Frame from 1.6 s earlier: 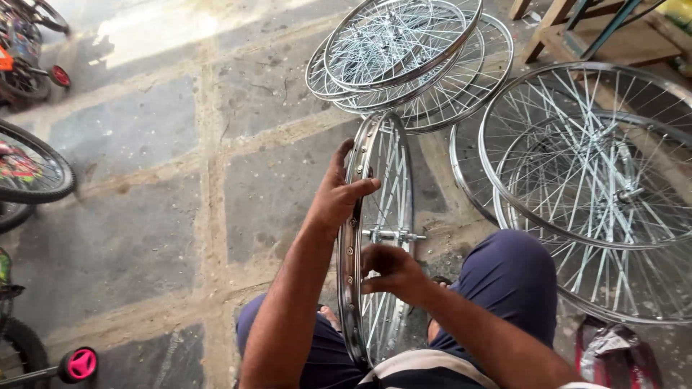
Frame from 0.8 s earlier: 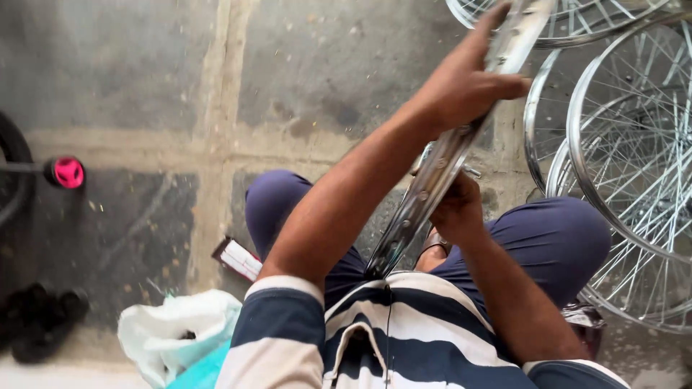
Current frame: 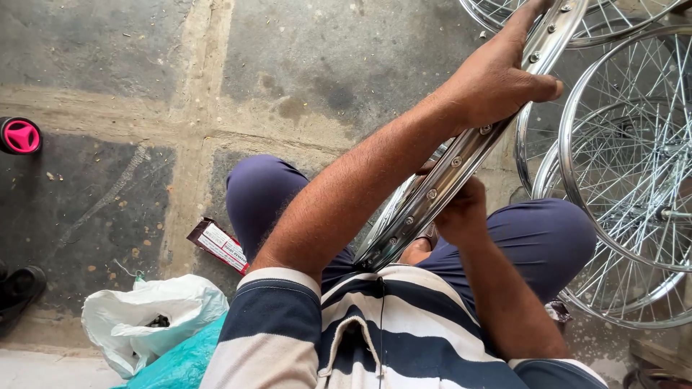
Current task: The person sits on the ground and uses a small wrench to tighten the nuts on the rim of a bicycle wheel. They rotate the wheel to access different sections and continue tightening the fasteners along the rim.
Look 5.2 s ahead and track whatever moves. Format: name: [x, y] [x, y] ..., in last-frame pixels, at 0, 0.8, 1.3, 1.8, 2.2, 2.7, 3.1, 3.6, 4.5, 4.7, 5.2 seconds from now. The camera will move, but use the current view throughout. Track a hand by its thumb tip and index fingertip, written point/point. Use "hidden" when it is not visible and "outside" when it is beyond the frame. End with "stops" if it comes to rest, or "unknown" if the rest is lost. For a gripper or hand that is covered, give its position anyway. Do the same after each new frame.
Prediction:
chrome spoked bicycle wheel: [463, 146] [476, 152] [463, 141] [467, 131] [462, 136] [464, 139] [459, 137] [499, 123] [454, 134] [455, 136] [459, 138]
small metal spoke wrench: hidden [447, 183] [431, 182] hidden hidden hidden hidden [470, 174] hidden hidden hidden
left hand: [558, 87]/outside [495, 150]/[485, 65] [529, 81]/[525, 1] [543, 81]/outside [545, 84]/[542, 1] [549, 84]/[548, 0] [541, 85]/[538, 5] [529, 98]/[516, 42] [534, 75]/outside stops
right hand: [433, 203]/[434, 171] [435, 183]/[437, 169] [411, 186]/[414, 162] [439, 196]/[444, 172] [449, 182]/[448, 159] [445, 198]/[447, 166] [437, 197]/[431, 165] [457, 182]/[463, 165] [452, 172]/[443, 160] [445, 168]/[435, 166] [436, 170]/[424, 162]

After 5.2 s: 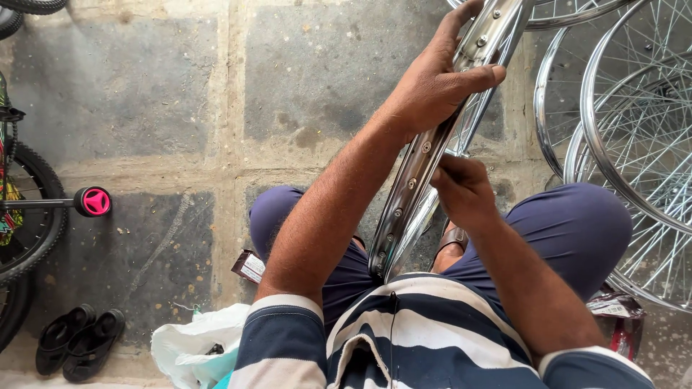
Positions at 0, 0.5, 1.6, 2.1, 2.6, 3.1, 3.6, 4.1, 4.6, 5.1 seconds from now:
chrome spoked bicycle wheel: [443, 143] [435, 143] [430, 147] [440, 147] [439, 147] [438, 148] [448, 147] [454, 142] [456, 140] [463, 143]
small metal spoke wrench: hidden hidden hidden [448, 190] [453, 185] [452, 180] [452, 176] stops
left hand: [503, 70]/outside [493, 65]/outside [480, 70]/[456, 0] [493, 68]/outside [490, 72]/[467, 9] [450, 68]/[455, 40] [517, 68]/outside [522, 64]/outside [530, 63]/outside [552, 62]/outside
right hand: [432, 175]/[420, 169] [425, 196]/[427, 164] [423, 186]/[422, 171] [431, 179]/[444, 167] [445, 200]/[445, 178] [452, 161]/[443, 145] [452, 183]/[447, 171] [443, 181]/[452, 139] [450, 184]/[450, 148] [455, 187]/[466, 142]

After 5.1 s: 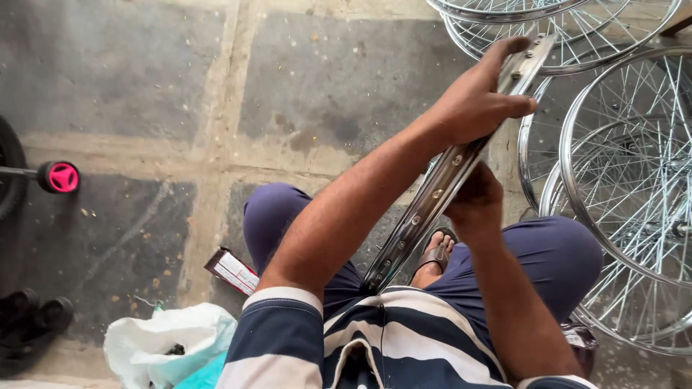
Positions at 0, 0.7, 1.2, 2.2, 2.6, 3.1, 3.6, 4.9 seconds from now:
chrome spoked bicycle wheel: [454, 164] [449, 165] [469, 158] [436, 151] [436, 151] [442, 149] [443, 153] [456, 161]
small metal spoke wrench: [439, 192] [436, 194] [433, 196] [425, 200] hidden hidden hidden [454, 186]
left hand: [540, 103]/[529, 30] [505, 106]/[497, 45] [464, 103]/[475, 74] [474, 96]/[458, 44] [479, 94]/[459, 43] [485, 93]/[463, 44] [487, 98]/[467, 48] [462, 81]/[468, 81]
right hand: [444, 203]/[458, 163] [437, 198]/[431, 182] [443, 168]/[434, 161] [419, 212]/[424, 176] [426, 206]/[432, 173] [422, 220]/[422, 183] [424, 216]/[422, 184] [433, 189]/[437, 172]

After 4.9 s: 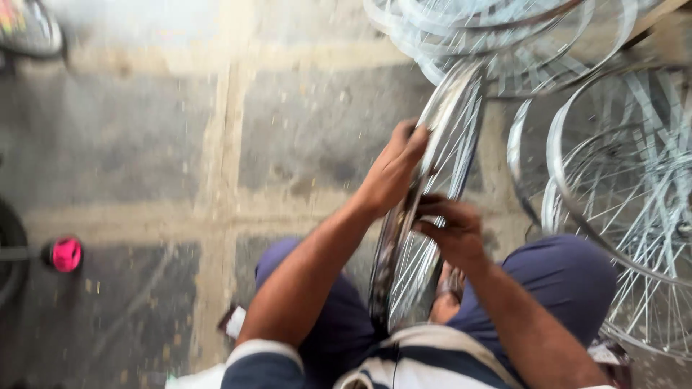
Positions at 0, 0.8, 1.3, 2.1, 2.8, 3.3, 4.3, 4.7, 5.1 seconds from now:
chrome spoked bicycle wheel: [428, 200] [430, 203] [428, 199] [402, 193] [416, 204] [424, 199] [412, 186] [413, 186] [411, 200]
small metal spoke wrench: [432, 220] [397, 232] [401, 233] [408, 234] [408, 234] [403, 232] hidden hidden hidden
left hand: [417, 132]/[424, 127] [405, 127]/[413, 139] [401, 127]/[411, 141] [406, 120]/[413, 134] [395, 127]/[400, 112] [401, 132]/[405, 117] [416, 118]/[415, 102] [422, 119]/[421, 102] [411, 96]/[407, 74]
right hand: [415, 226]/[415, 210] [390, 241]/[388, 221] [398, 250]/[395, 241] [408, 250]/[396, 218] [404, 243]/[401, 227] [385, 243]/[385, 222] [413, 241]/[406, 211] [409, 240]/[402, 206] [420, 223]/[413, 215]

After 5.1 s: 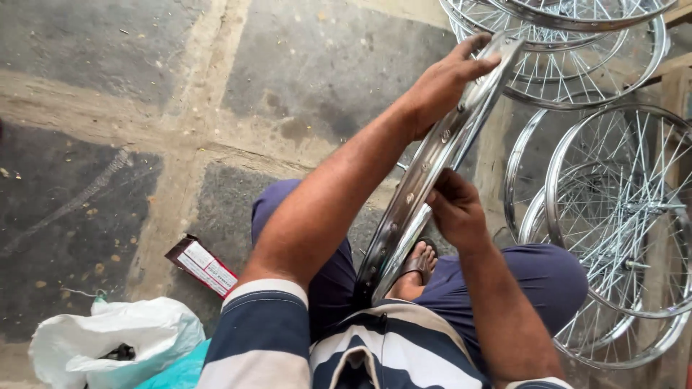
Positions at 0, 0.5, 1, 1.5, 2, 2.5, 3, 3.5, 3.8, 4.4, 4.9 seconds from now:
chrome spoked bicycle wheel: [435, 173] [448, 164] [459, 172] [452, 166] [453, 160] [455, 161] [458, 161] [459, 161] [460, 160] [453, 162] [450, 170]
left hand: [492, 60]/[488, 35] [484, 70]/[482, 74] [473, 59]/[468, 62] [481, 59]/[491, 52] [493, 64]/[495, 76] [496, 66]/[499, 78] [501, 66]/[501, 88] [504, 65]/[504, 80] [502, 66]/[506, 83] [497, 67]/[497, 92] [509, 67]/[502, 36]
right hand: [434, 199]/[428, 188] [429, 187]/[422, 181] [423, 219]/[425, 192] [423, 214]/[436, 180] [426, 222]/[430, 184] [431, 207]/[443, 169] [427, 218]/[432, 181] [440, 219]/[439, 181] [442, 211]/[433, 187] [427, 195]/[429, 177] [426, 210]/[420, 198]

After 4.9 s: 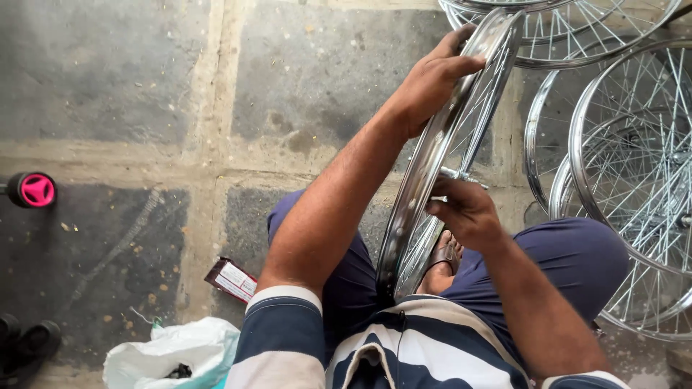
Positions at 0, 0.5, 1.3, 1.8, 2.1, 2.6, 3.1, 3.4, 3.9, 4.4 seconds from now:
small metal spoke wrench: [438, 199] hidden hidden hidden hidden hidden hidden hidden [427, 215] [427, 212]
left hand: [480, 57]/[471, 25] [458, 84]/[463, 64] [456, 92]/[461, 79] [465, 88]/[468, 72] [465, 87]/[467, 71] [467, 81]/[467, 59] [468, 83]/[466, 58] [465, 87]/[466, 69] [463, 82]/[461, 58] [436, 96]/[442, 79]
right hand: [425, 211]/[417, 200] [427, 195]/[420, 193] [411, 216]/[409, 204] [430, 218]/[434, 188] [414, 210]/[419, 185] [419, 200]/[421, 175] [427, 222]/[414, 191] [415, 227]/[409, 202] [422, 223]/[419, 205] [409, 219]/[409, 202]

